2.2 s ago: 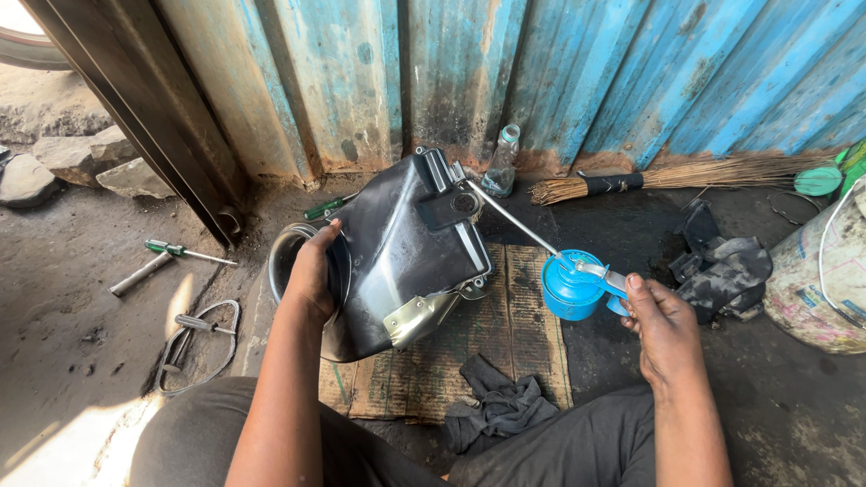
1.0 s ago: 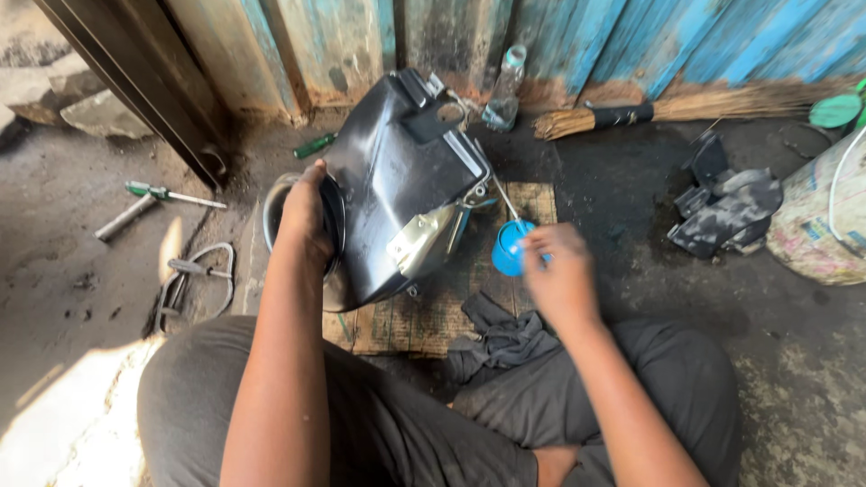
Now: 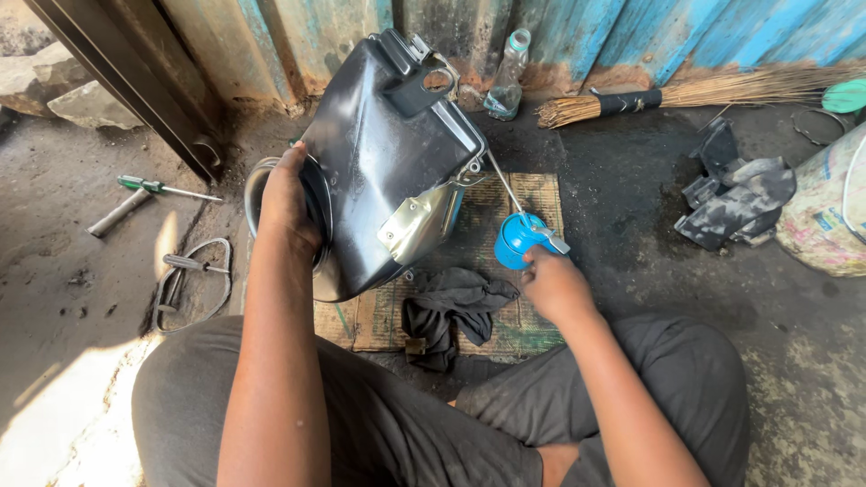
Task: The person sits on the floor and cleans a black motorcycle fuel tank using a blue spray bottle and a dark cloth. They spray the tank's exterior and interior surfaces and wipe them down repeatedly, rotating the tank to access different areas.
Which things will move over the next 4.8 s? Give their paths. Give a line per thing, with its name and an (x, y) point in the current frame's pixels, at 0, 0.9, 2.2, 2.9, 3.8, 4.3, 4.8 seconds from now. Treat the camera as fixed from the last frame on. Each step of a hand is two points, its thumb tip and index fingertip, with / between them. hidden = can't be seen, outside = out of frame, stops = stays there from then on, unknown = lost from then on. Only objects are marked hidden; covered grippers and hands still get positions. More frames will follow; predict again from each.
dark grey cloth: (452, 314) (514, 249) (519, 266) (508, 258) (498, 264) (514, 249) (502, 264)
left hand: (302, 145)/(323, 149) (297, 145)/(320, 148) (290, 141)/(318, 144) (305, 135)/(331, 143) (311, 141)/(333, 145) stops
right hand: (528, 275)/(529, 259) (547, 179)/(535, 175) (476, 308)/(490, 309) (493, 263)/(486, 251) (476, 282)/(465, 277) (521, 259)/(509, 237) (483, 275)/(470, 285)

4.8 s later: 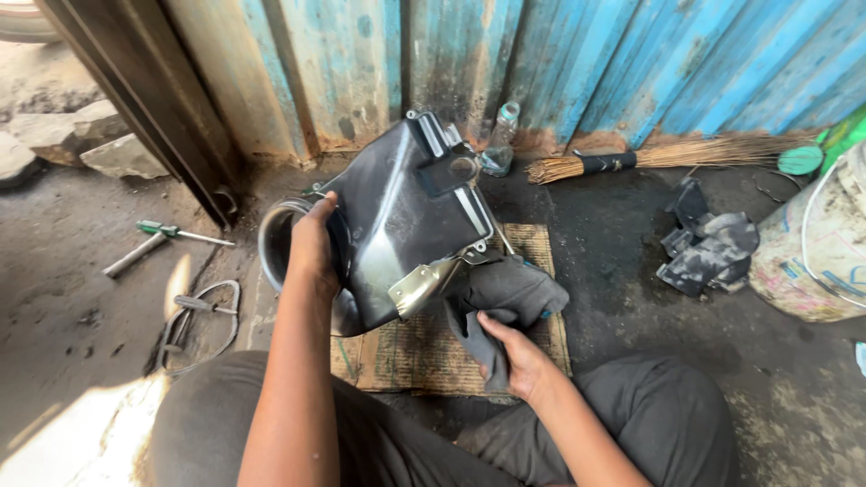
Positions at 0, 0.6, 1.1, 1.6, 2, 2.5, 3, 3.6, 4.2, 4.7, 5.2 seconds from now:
black motorcycle tank housing: (386, 225) (390, 236) (417, 247) (436, 286) (431, 278) (407, 292) (418, 292) (416, 294) (414, 296) (408, 311) (410, 307)
dark grey cloth: (501, 308) (541, 307) (585, 314) (529, 336) (515, 321) (512, 316) (492, 304) (492, 319) (494, 324) (494, 315) (501, 319)
left hand: (330, 194)/(349, 197) (337, 198)/(355, 205) (360, 209)/(382, 221) (383, 215)/(408, 244) (368, 212)/(360, 241) (372, 216)/(360, 242) (389, 219)/(369, 243) (388, 217)/(368, 234) (391, 218)/(371, 237) (398, 229)/(373, 238) (394, 226)/(372, 238)
right hand: (483, 319)/(470, 328) (584, 316)/(615, 330) (675, 251)/(638, 248) (564, 251)/(535, 252) (552, 252)/(530, 250) (517, 268)/(517, 262) (510, 282)/(498, 262) (511, 301)/(502, 292) (510, 292)/(506, 283) (510, 281)/(508, 273) (524, 283)/(518, 274)

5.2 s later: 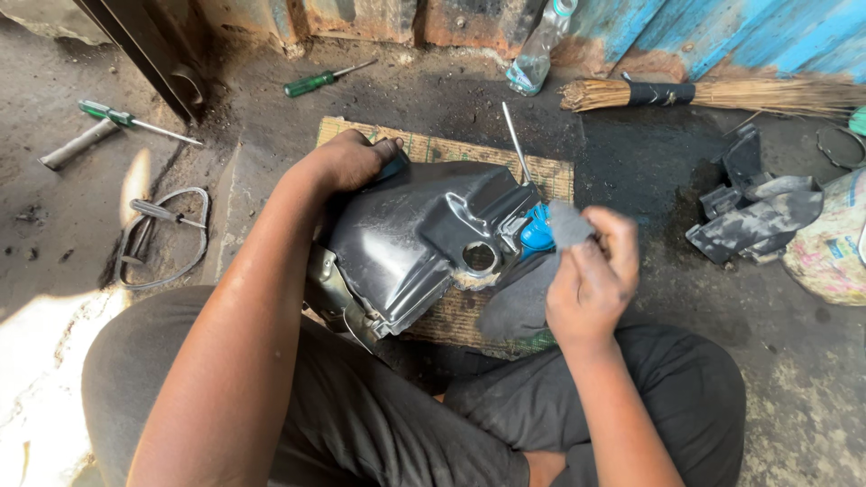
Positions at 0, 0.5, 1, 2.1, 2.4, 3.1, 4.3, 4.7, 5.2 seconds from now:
black motorcycle tank housing: (410, 243) (413, 238) (421, 229) (443, 223) (448, 220) (440, 210) (432, 210) (439, 224) (436, 220)
dark grey cloth: (530, 284) (514, 309) (504, 298) (545, 260) (538, 288) (547, 291) (525, 287) (520, 298) (509, 335)
left hand: (399, 142)/(368, 153) (399, 140)/(366, 150) (394, 131)/(366, 155) (400, 132)/(388, 151) (397, 132)/(388, 145) (387, 128)/(382, 153) (381, 125)/(361, 147) (391, 131)/(373, 156) (390, 132)/(376, 155)
right hand: (566, 242)/(561, 229) (546, 267)/(544, 256) (523, 274)/(514, 256) (566, 243)/(557, 210) (572, 244)/(569, 210) (591, 244)/(583, 232) (544, 250)/(543, 250) (538, 273)/(535, 266) (520, 291)/(509, 268)

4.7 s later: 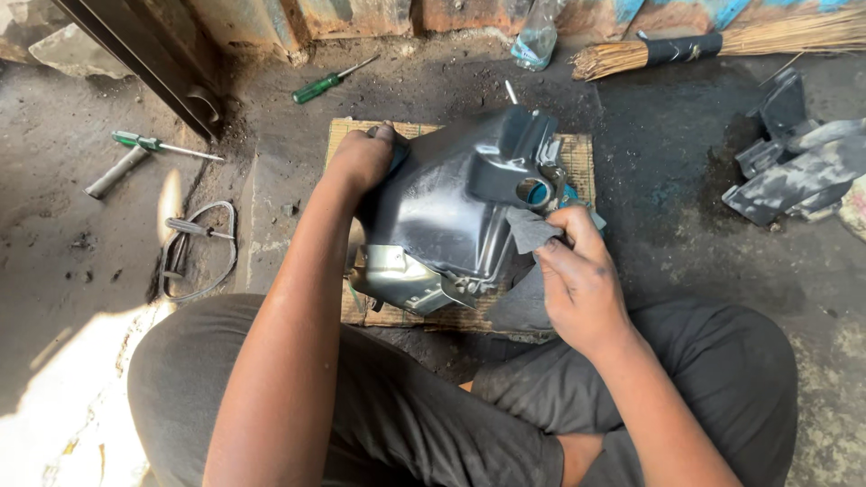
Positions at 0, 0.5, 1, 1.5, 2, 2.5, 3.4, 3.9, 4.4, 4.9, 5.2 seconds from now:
black motorcycle tank housing: (447, 210) (443, 206) (448, 196) (431, 199) (431, 211) (452, 216) (452, 204) (445, 203) (442, 205) (444, 197) (433, 193)
dark grey cloth: (525, 277) (515, 315) (532, 258) (523, 277) (552, 251) (554, 279) (545, 271) (535, 280) (545, 271) (532, 257) (533, 278)
left hand: (388, 121)/(375, 149) (387, 122)/(377, 147) (382, 116)/(376, 141) (378, 117)/(375, 147) (386, 120)/(382, 150) (400, 131)/(397, 148) (394, 119)/(398, 149) (385, 122)/(406, 150) (390, 120)/(400, 150) (384, 118)/(385, 147) (375, 119)/(379, 147)
right hand: (541, 250)/(538, 243) (523, 270)/(510, 249) (542, 248)/(534, 227) (545, 241)/(546, 236) (574, 221)/(566, 203) (581, 218)/(579, 210) (567, 245)/(565, 246) (551, 256)/(552, 259) (567, 236)/(565, 236) (545, 241)/(545, 235) (545, 236)/(547, 228)

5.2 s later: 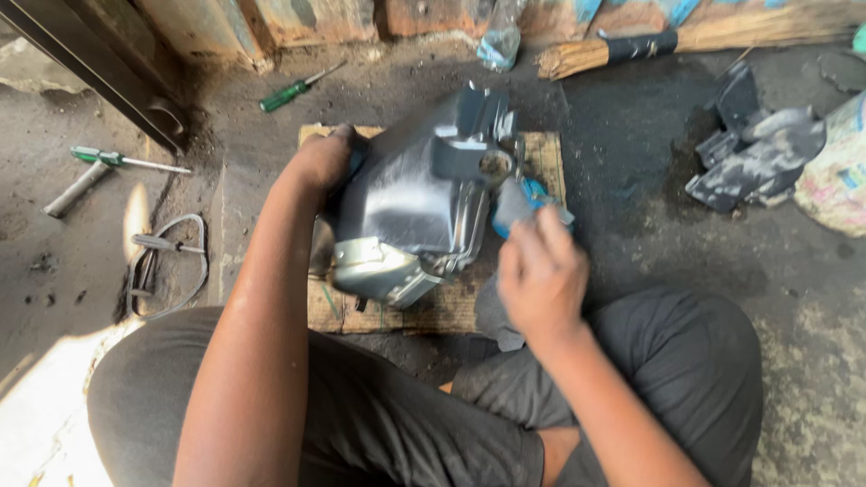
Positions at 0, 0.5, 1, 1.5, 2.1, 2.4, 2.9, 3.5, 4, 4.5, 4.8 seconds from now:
black motorcycle tank housing: (409, 196) (419, 201) (425, 216) (397, 226) (371, 220) stops
dark grey cloth: (503, 277) (510, 256) (523, 276) (553, 265) (513, 290) (507, 290) (494, 295) (483, 287) (488, 288) (484, 288) (496, 292)
left hand: (346, 124)/(352, 152) (354, 127)/(357, 154) (370, 137)/(365, 154) (373, 142)/(354, 163) (369, 153)/(354, 180) (371, 151)/(358, 174) (373, 151)/(362, 178) (375, 150)/(365, 178) (375, 150)/(366, 179) (377, 149)/(364, 176) (375, 149)/(361, 172)
right hand: (514, 235)/(516, 227) (533, 212)/(531, 185) (551, 223)/(545, 201) (589, 225)/(573, 202) (519, 240)/(514, 229) (502, 244)/(501, 229) (483, 270)/(488, 247) (482, 275)/(483, 251) (488, 260)/(492, 237) (491, 263)/(486, 242) (502, 249)/(498, 230)

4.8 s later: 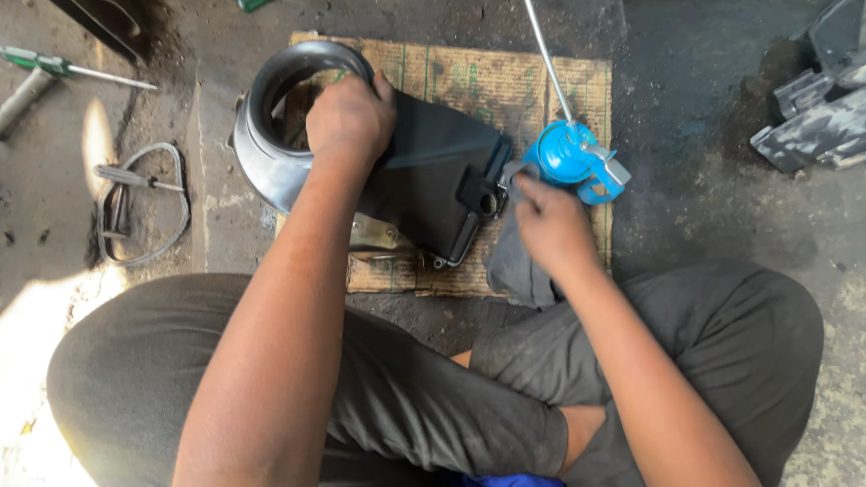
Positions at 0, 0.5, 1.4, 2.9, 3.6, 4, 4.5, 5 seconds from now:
black motorcycle tank housing: (372, 157) (372, 158) (369, 159) (365, 137) (369, 133) (375, 135) (380, 127) (372, 132)
left hand: (381, 74)/(362, 103) (381, 73)/(363, 103) (379, 74)/(363, 104) (406, 58)/(387, 93) (412, 50)/(389, 86) (424, 50)/(400, 86) (443, 48)/(414, 80) (414, 46)/(394, 79)
right hand: (528, 207)/(523, 182) (512, 225)/(509, 202) (511, 206)/(505, 180) (516, 215)/(501, 184) (517, 216)/(505, 199) (517, 217)/(502, 197) (529, 208)/(515, 194) (544, 214)/(532, 186)

